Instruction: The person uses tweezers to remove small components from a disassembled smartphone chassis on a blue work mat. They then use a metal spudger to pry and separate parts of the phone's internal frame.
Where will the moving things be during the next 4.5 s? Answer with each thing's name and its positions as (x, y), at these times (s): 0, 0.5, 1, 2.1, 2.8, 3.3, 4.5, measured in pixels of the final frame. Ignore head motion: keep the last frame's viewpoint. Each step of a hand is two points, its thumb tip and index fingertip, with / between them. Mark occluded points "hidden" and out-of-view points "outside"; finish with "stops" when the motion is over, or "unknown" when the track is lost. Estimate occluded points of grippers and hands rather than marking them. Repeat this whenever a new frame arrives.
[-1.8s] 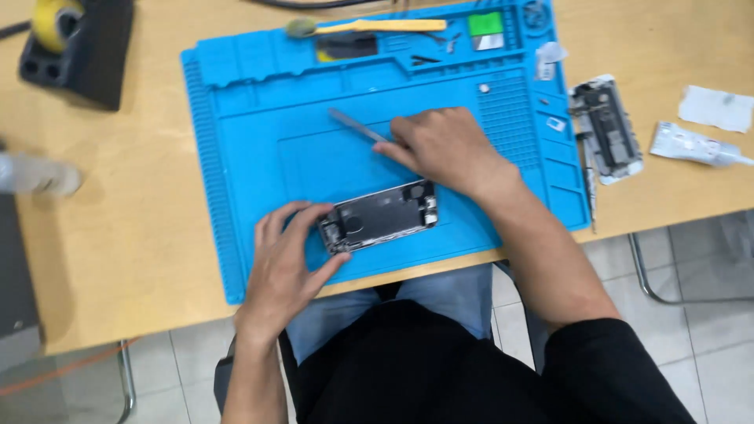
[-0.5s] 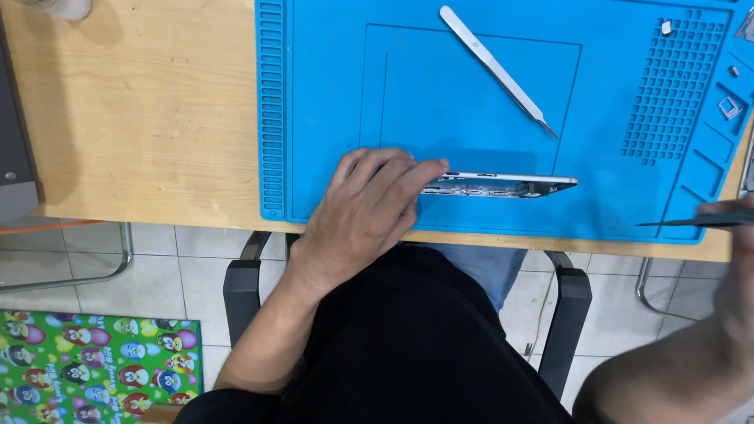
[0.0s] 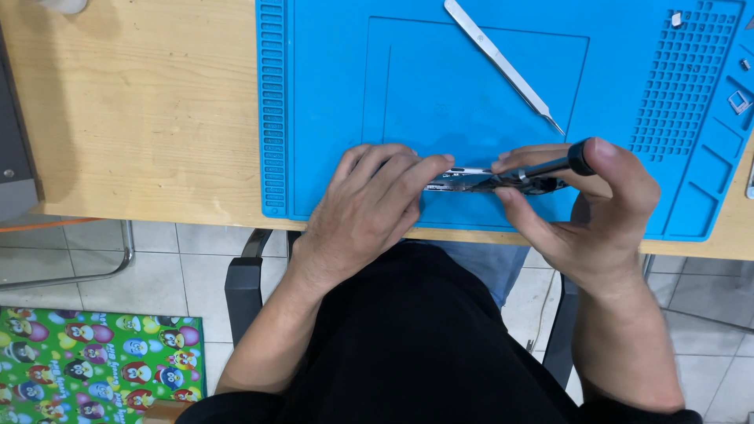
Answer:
precision screwdriver: (533, 172) (515, 178) (520, 175) stops
right hand: (494, 190)/(588, 148) (483, 194)/(549, 162) (485, 193)/(554, 155) (495, 191)/(543, 161) (519, 165)/(546, 143) (521, 170)/(546, 155) (514, 172)/(547, 153)

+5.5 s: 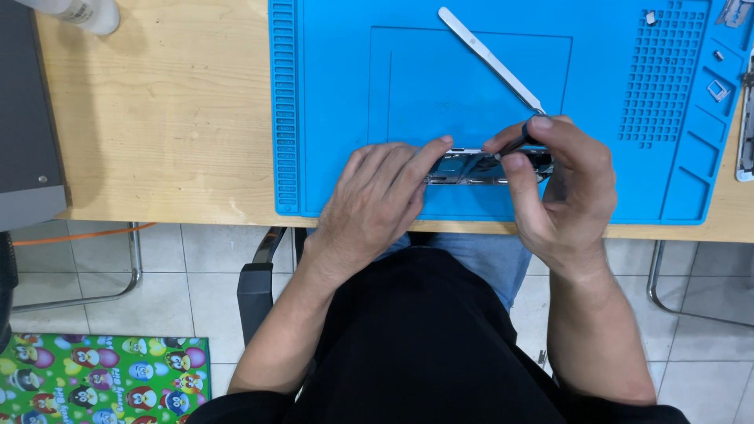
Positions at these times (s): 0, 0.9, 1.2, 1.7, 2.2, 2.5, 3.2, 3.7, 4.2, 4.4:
silver smartphone chassis: (469, 166) (500, 144) (507, 147) (507, 147) (507, 147) (487, 152) (481, 172) (478, 172) (475, 174) (471, 174)
precision screwdriver: (511, 146) outside outside outside outside outside (482, 171) (478, 162) (465, 164) (474, 163)
left hand: (419, 174)/(445, 141) (476, 177)/(472, 103) (569, 157)/(606, 98) (644, 110)/(694, 61) (556, 147)/(572, 85) (451, 181)/(449, 111) (425, 182)/(451, 158) (425, 184)/(445, 150) stops
right hand: (509, 156)/(533, 131) outside outside outside outside (733, 138)/outside (458, 188)/(510, 151) (466, 176)/(504, 146) (452, 173)/(470, 155) (465, 172)/(488, 153)

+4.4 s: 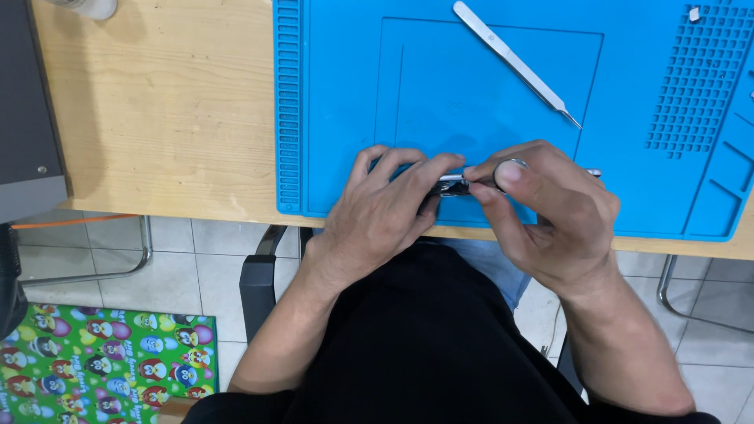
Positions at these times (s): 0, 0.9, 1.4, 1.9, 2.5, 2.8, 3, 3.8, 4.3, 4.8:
silver smartphone chassis: (483, 184) (493, 180) (486, 185) (485, 185) (485, 184) (484, 184) (485, 182) (485, 180) (487, 168) (502, 157)
precision screwdriver: (487, 178) (478, 167) (462, 188) (458, 188) (456, 192) (469, 188) (472, 185) (474, 173) (548, 187) outside
left hand: (435, 187)/(457, 161) (434, 191)/(451, 155) (429, 193)/(454, 161) (430, 193)/(450, 158) (430, 195)/(452, 158) (430, 196)/(452, 158) (431, 196)/(453, 157) (432, 195)/(452, 150) (443, 194)/(446, 118) (497, 188)/(524, 100)
right hand: (476, 185)/(502, 172) (461, 194)/(490, 151) (450, 191)/(472, 180) (457, 189)/(467, 180) (442, 202)/(461, 184) (454, 188)/(482, 167) (458, 186)/(489, 167) (468, 181)/(492, 154) (509, 185)/(605, 173) (743, 182)/outside

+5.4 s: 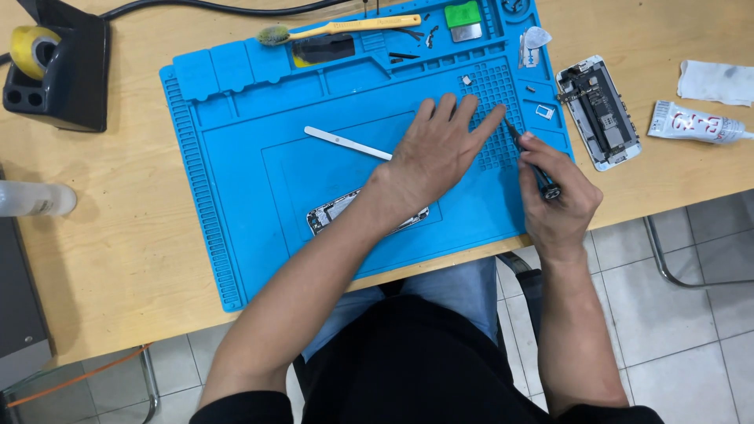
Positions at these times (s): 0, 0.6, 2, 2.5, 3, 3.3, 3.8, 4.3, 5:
silver smartphone chassis: (365, 216) (365, 216) (368, 214) (358, 229) (351, 233) (343, 229) (361, 231) (365, 228) (366, 227)
precision screwdriver: (529, 158) (650, 170) (585, 170) stops
left hand: (468, 136)/(503, 105) (485, 154)/(500, 109) (351, 222)/(342, 188) (322, 226)/(321, 202) (338, 259)/(314, 215) (382, 323)/(348, 262) (364, 235)/(360, 229) (387, 207)/(373, 215) (379, 201)/(373, 205)
right hand: (522, 155)/(520, 156) (634, 167)/(651, 147) (478, 223)/(476, 216) (450, 224)/(446, 214) (387, 251)/(374, 206) (364, 242)/(355, 181) (396, 269)/(395, 195) stops

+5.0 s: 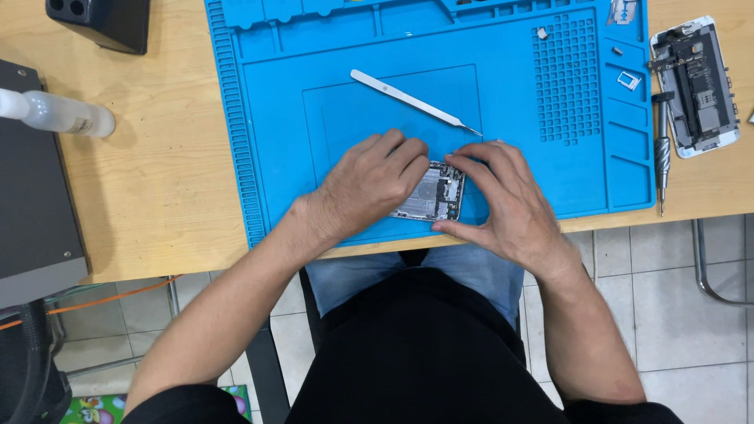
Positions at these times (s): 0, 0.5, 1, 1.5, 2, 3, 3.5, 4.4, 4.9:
silver metal tweezers: (416, 102) (416, 102) (424, 98) (535, 110) (496, 89) (487, 116) (500, 78) (460, 77) (498, 139)
left hand: (422, 161)/(416, 164) (433, 213)/(415, 164) (425, 208)/(412, 167) (420, 198)/(418, 165) stops
right hand: (433, 230)/(448, 157) (464, 171)/(467, 129) (447, 113)/(456, 106) (461, 140)/(465, 131) (440, 138)/(444, 125) (433, 152)/(437, 143) (450, 134)/(452, 122) (438, 128)/(439, 122) (445, 158)/(446, 148)

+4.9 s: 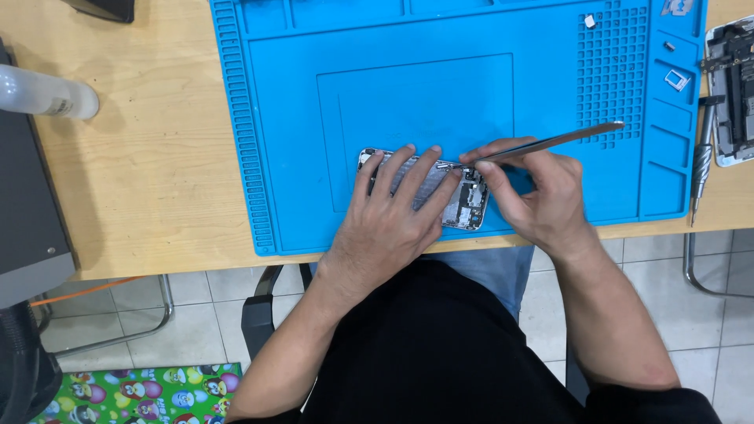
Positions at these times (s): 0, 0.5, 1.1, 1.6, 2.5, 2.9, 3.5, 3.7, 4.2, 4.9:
silver smartphone chassis: (423, 190) (423, 190) (423, 190) (421, 189) (411, 159) (392, 113) (392, 113) (392, 113) (391, 113) (364, 72)
silver metal tweezers: (542, 145) (590, 125) (623, 136) (594, 99) (473, 56) stops
left hand: (442, 204)/(457, 171) (445, 206)/(457, 171) (425, 201)/(443, 174) (406, 184)/(407, 180) (306, 189)/(318, 177) (316, 196)/(328, 184) (377, 34)/(386, 31) (374, 78)/(370, 80) (373, 86)/(371, 95) (400, 87)/(393, 81)
right hand: (478, 162)/(479, 151) (496, 149)/(497, 140) (527, 145)/(530, 136) (540, 125)/(528, 121) (419, 192)/(422, 135) (423, 75)/(414, 38) (490, 16)/(503, 22) (484, 48)/(507, 47) (445, 131)/(444, 47) (435, 97)/(450, 36)

